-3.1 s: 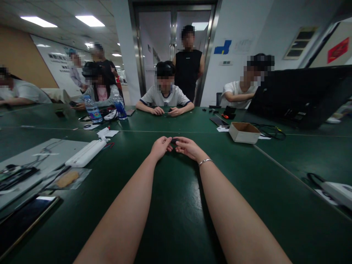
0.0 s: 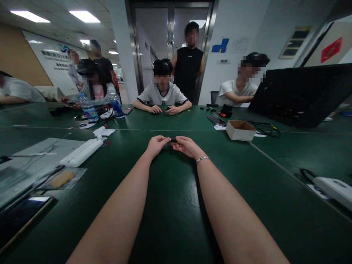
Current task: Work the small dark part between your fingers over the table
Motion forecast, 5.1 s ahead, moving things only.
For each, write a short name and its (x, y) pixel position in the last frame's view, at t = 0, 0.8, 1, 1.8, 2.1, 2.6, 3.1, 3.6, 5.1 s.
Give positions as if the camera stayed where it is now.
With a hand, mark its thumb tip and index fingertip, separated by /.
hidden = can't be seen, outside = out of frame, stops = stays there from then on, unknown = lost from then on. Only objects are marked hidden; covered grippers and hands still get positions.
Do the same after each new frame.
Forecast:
left hand: (172, 138)/(168, 141) (171, 138)/(167, 143) (168, 136)/(166, 145) (171, 137)/(169, 138) (170, 138)/(168, 136) (170, 138)/(168, 134) (169, 138)/(169, 136) (169, 138)/(169, 135) (172, 139)/(169, 140)

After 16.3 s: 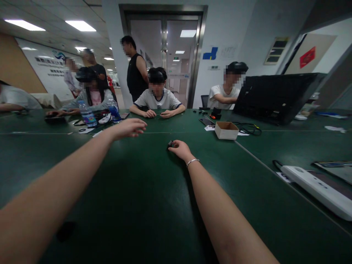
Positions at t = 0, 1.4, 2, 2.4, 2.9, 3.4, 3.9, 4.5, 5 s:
left hand: (146, 123)/(145, 125) (167, 143)/(167, 142) (166, 141)/(166, 142) (166, 141)/(167, 142) (165, 140)/(166, 145) (165, 139)/(163, 150) (166, 141)/(164, 146) (164, 139)/(163, 149) (164, 139)/(163, 148)
right hand: (168, 149)/(171, 146) (170, 143)/(170, 139) (172, 141)/(171, 139) (171, 142)/(171, 139) (172, 143)/(171, 139) (171, 144)/(171, 139) (171, 143)/(171, 139) (171, 144)/(170, 138) (170, 146)/(169, 140)

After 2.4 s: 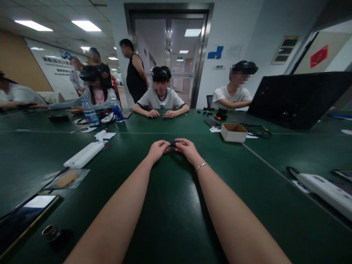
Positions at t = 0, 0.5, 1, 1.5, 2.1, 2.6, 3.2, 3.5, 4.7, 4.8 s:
left hand: (169, 143)/(170, 144) (169, 142)/(170, 147) (169, 141)/(166, 152) (170, 143)/(167, 148) (167, 141)/(167, 151) (167, 141)/(166, 150) (169, 143)/(168, 150) (168, 141)/(168, 147) (170, 142)/(171, 143) (170, 141)/(171, 144)

